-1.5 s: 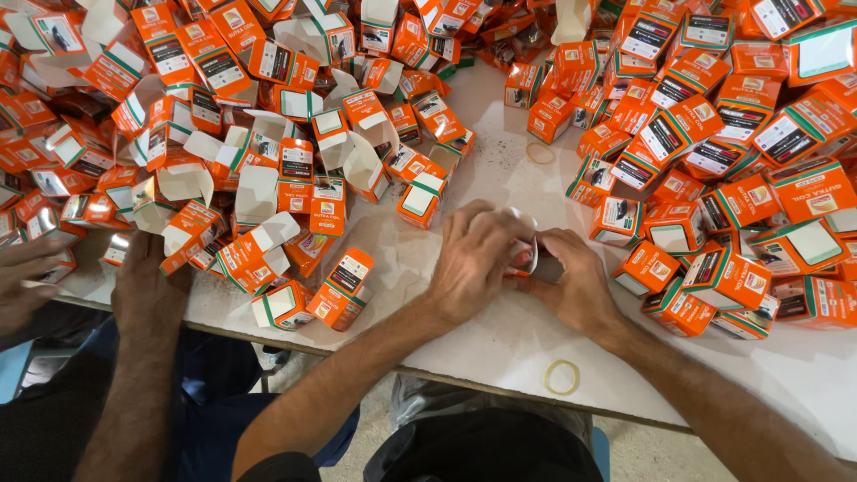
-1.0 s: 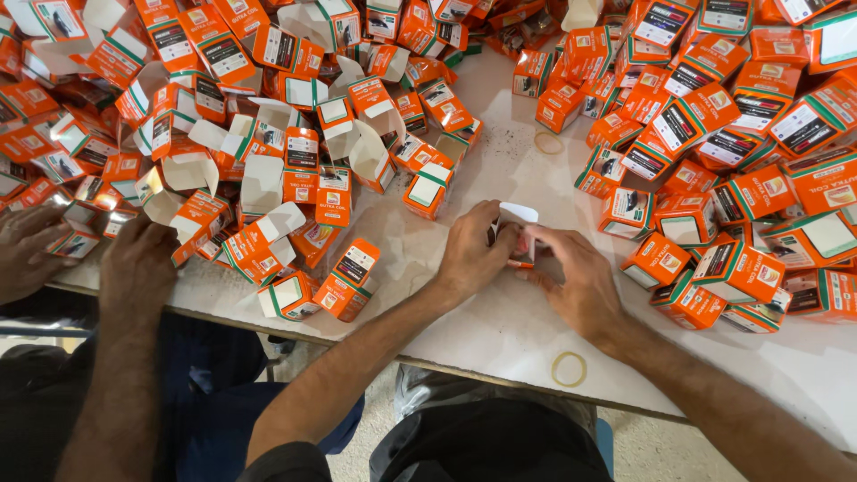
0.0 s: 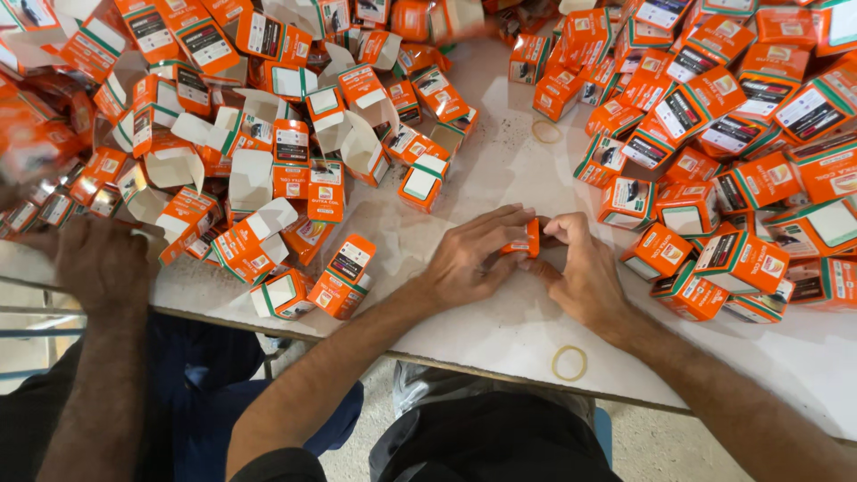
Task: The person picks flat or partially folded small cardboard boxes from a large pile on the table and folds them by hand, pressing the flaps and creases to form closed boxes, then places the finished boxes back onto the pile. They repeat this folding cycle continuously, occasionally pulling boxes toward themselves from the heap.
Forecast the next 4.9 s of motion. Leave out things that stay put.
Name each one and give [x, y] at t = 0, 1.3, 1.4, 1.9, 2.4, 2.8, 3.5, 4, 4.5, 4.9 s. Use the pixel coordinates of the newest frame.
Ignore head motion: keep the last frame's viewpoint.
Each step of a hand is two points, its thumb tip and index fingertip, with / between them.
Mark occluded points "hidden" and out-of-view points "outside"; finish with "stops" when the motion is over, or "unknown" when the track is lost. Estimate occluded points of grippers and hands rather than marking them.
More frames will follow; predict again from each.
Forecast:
small orange cardboard box: [521, 238] [526, 241] [526, 241] outside [783, 1] stops
small orange cardboard box: [367, 96] [367, 96] [367, 96] [367, 96] [524, 226] [524, 218] [523, 230] [509, 236] [527, 233] [516, 238]
small orange cardboard box: hidden hidden hidden hidden hidden hidden hidden [455, 89] [489, 170] [516, 144]
orange and clear plastic packet: hidden hidden hidden hidden hidden hidden outside [485, 171] [519, 233] [516, 243]
left hand: [513, 258]/[524, 234] [509, 268]/[523, 257] [518, 277]/[532, 254] [495, 232]/[490, 206] [517, 267]/[526, 208] [438, 54]/[450, 34] [458, 6]/outside [495, 171]/[472, 177] [510, 244]/[497, 249] [515, 268]/[521, 224]
right hand: [523, 261]/[553, 226] [530, 265]/[545, 221] [544, 280]/[543, 227] [569, 220]/[592, 165] [539, 243]/[529, 209] [524, 257]/[549, 200] [534, 257]/[542, 208] [518, 266]/[526, 215] [532, 265]/[530, 217] [527, 266]/[530, 215]

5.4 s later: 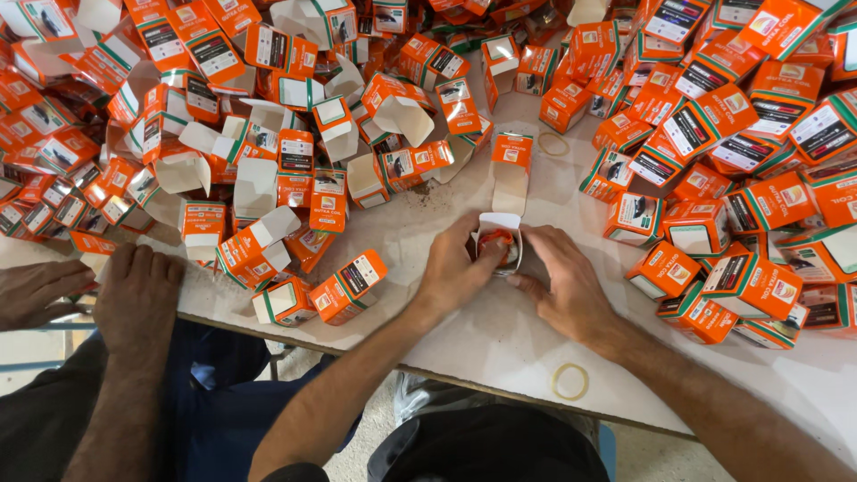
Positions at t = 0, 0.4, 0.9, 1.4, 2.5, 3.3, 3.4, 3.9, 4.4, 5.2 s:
small orange cardboard box: [498, 246] [492, 249] [497, 259] [497, 261] [665, 100] hidden hidden hidden hidden hidden
small orange cardboard box: [512, 161] [512, 161] [512, 161] [512, 161] [541, 234] [520, 213] [518, 215] [521, 225] [514, 243] [507, 238]
orange and clear plastic packet: hidden hidden hidden hidden hidden hidden hidden [505, 2] [521, 260] [509, 247]
left hand: [499, 243]/[486, 215] [485, 259]/[493, 241] [490, 252]/[500, 235] [495, 282]/[499, 263] [517, 234]/[532, 214] outside outside [488, 20]/outside [501, 266]/[516, 246] [499, 234]/[496, 222]
right hand: [512, 282]/[522, 226] [514, 281]/[501, 243] [513, 285]/[510, 257] [511, 284]/[526, 250] [538, 253]/[569, 189] [533, 238]/[546, 191] [535, 240]/[547, 194] [536, 264]/[550, 208] [520, 278]/[526, 231] [513, 273]/[536, 217]

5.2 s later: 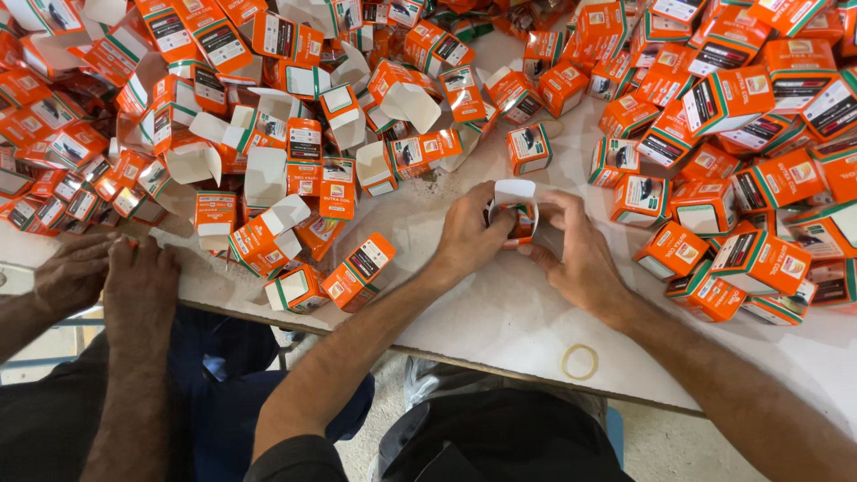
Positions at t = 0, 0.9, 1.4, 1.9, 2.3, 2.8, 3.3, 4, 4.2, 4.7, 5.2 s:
small orange cardboard box: [514, 218] [520, 230] [525, 224] [532, 224] [535, 237] hidden hidden hidden hidden hidden hidden
small orange cardboard box: [512, 94] [512, 94] [512, 94] [512, 94] [512, 94] [512, 94] [580, 178] [529, 212] [527, 221] [533, 228] [519, 234]
small orange box with product picture: [528, 149] [528, 149] [528, 149] [528, 149] [528, 149] [542, 172] [564, 174] [597, 179] stops
orange and clear plastic packet: hidden hidden hidden hidden hidden hidden hidden hidden [528, 37] [535, 204] [538, 251]
left hand: [509, 212]/[504, 201] [517, 264]/[522, 228] [515, 235]/[514, 222] [519, 241]/[522, 230] [519, 269]/[530, 254] [562, 176]/[573, 126] [547, 187]/[575, 156] [505, 15]/[501, 5] [513, 74]/[525, 52] [524, 232]/[528, 192] [523, 282]/[544, 260]
right hand: [523, 249]/[545, 195] [533, 247]/[548, 208] [529, 249]/[536, 209] [534, 248]/[538, 200] [537, 266]/[531, 207] [553, 233]/[567, 167] [590, 196]/[609, 150] [524, 235]/[539, 177] [530, 241]/[542, 182] [530, 264]/[542, 211] [529, 264]/[531, 214]

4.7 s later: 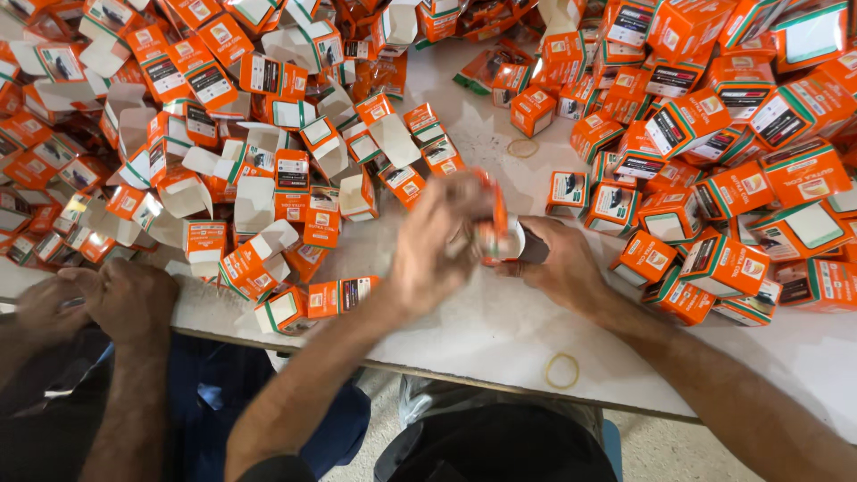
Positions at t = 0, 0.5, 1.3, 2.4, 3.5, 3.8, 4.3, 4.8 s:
small orange cardboard box: [506, 241] [492, 246] [488, 243] [491, 240] [495, 249] [497, 248] [779, 58] [801, 54]
small orange cardboard box: hidden [423, 194] [423, 194] [423, 194] [423, 194] [423, 194] [457, 202] [478, 214]
small orange cardboard box: [443, 158] [443, 158] [443, 158] [464, 162] [476, 150] stops
orange and clear plastic packet: [490, 217] [500, 260] [484, 242] [484, 245] hidden hidden hidden hidden
orange and clear plastic packet: [490, 68] [490, 68] [490, 68] [490, 68] [490, 68] [490, 68] [490, 68] [498, 51]
left hand: [485, 243]/[480, 206] [490, 290]/[504, 268] [485, 248]/[456, 209] [468, 227]/[485, 223] [483, 274]/[485, 258] [470, 276]/[484, 262] [468, 249]/[465, 227] [500, 35]/[511, 16]
right hand: [499, 274]/[508, 223] [497, 274]/[497, 226] [482, 275]/[488, 222] [500, 266]/[489, 233] [494, 270]/[506, 224] [496, 275]/[497, 226] [505, 227]/[486, 177] [497, 255]/[496, 203]

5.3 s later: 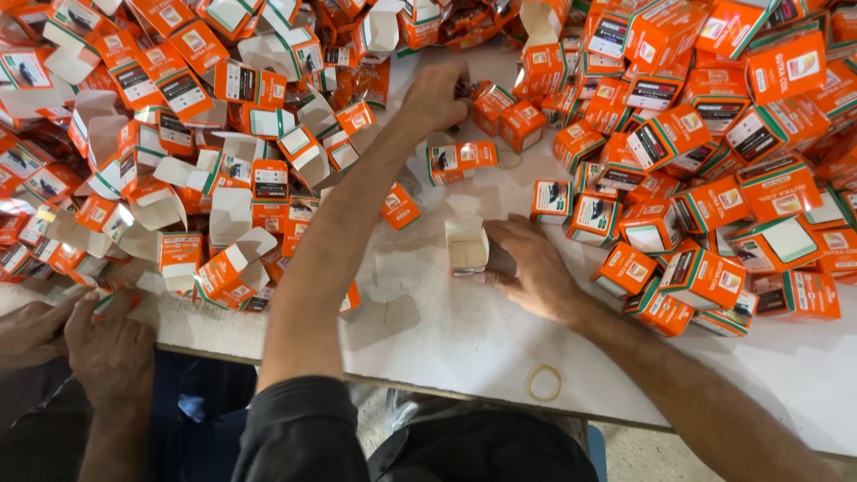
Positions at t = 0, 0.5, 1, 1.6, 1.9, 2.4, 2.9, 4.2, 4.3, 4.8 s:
small orange cardboard box: [467, 248] [440, 255] [441, 258] [442, 258] [448, 263] [441, 268] [432, 268] hidden hidden hidden
small orange box with product picture: [550, 201] [550, 201] [550, 201] [550, 201] [550, 201] [550, 201] [550, 201] [556, 202] [571, 210] hidden
orange and clear plastic packet: [463, 91] [467, 259] [459, 255] [453, 258] hidden hidden hidden hidden hidden hidden
small closed orange box: [625, 269] [625, 269] [625, 269] [625, 269] [625, 269] [625, 269] [625, 269] [612, 285] [625, 288] [660, 289]
closed orange box with green stripe: [703, 276] [703, 276] [703, 276] [703, 276] [703, 276] [703, 276] [703, 276] [696, 306] [709, 314] [758, 317]
closed orange box with green stripe: [659, 309] [659, 309] [659, 309] [659, 309] [659, 309] [659, 309] [659, 309] [647, 331] [661, 337] [713, 336]
small orange box with product picture: [592, 218] [592, 218] [592, 218] [592, 218] [592, 218] [592, 218] [592, 218] [598, 238] [618, 243] [670, 257]
left hand: [474, 96]/[472, 78] [456, 279]/[464, 255] [450, 254]/[427, 219] [435, 256]/[453, 244] [453, 248]/[462, 245] [452, 278]/[454, 262] [445, 288]/[450, 272] [613, 330]/[582, 201] [636, 331]/[603, 204] [619, 325]/[604, 233]
right hand: [481, 281]/[480, 227] [465, 288]/[464, 245] [464, 289]/[462, 244] [473, 286]/[458, 246] [468, 286]/[465, 251] [471, 284]/[479, 241] [460, 287]/[461, 234] [634, 361]/[778, 313] [652, 366]/[811, 310] [748, 401]/outside

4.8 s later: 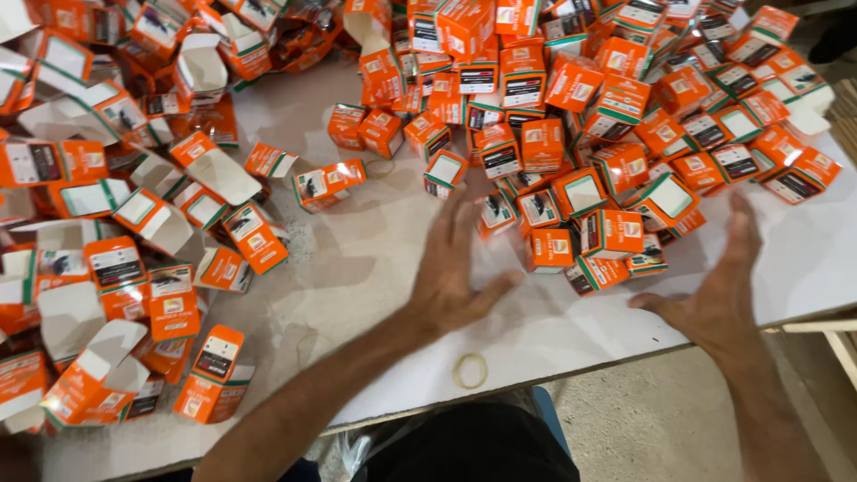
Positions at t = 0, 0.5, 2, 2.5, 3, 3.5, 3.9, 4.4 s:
small orange cardboard box: [329, 183] [329, 183] [360, 204] [359, 218] [386, 201] [376, 241] [383, 254] [389, 272]
orange and clear plastic packet: hidden hidden hidden hidden [323, 168] [329, 166] [359, 195] [374, 289]
left hand: [513, 276]/[474, 200] [424, 108]/[369, 82] [336, 1]/outside [325, 71]/[337, 40] [291, 142]/[304, 121] [328, 180]/[331, 160] [365, 212]/[343, 168] [366, 309]/[376, 287]
right hand: [626, 304]/[738, 212] [638, 266]/[713, 186] [365, 226]/[358, 181] [366, 241]/[358, 195] [374, 239]/[388, 194] [376, 276]/[380, 226] [388, 288]/[387, 243] [389, 307]/[385, 261]

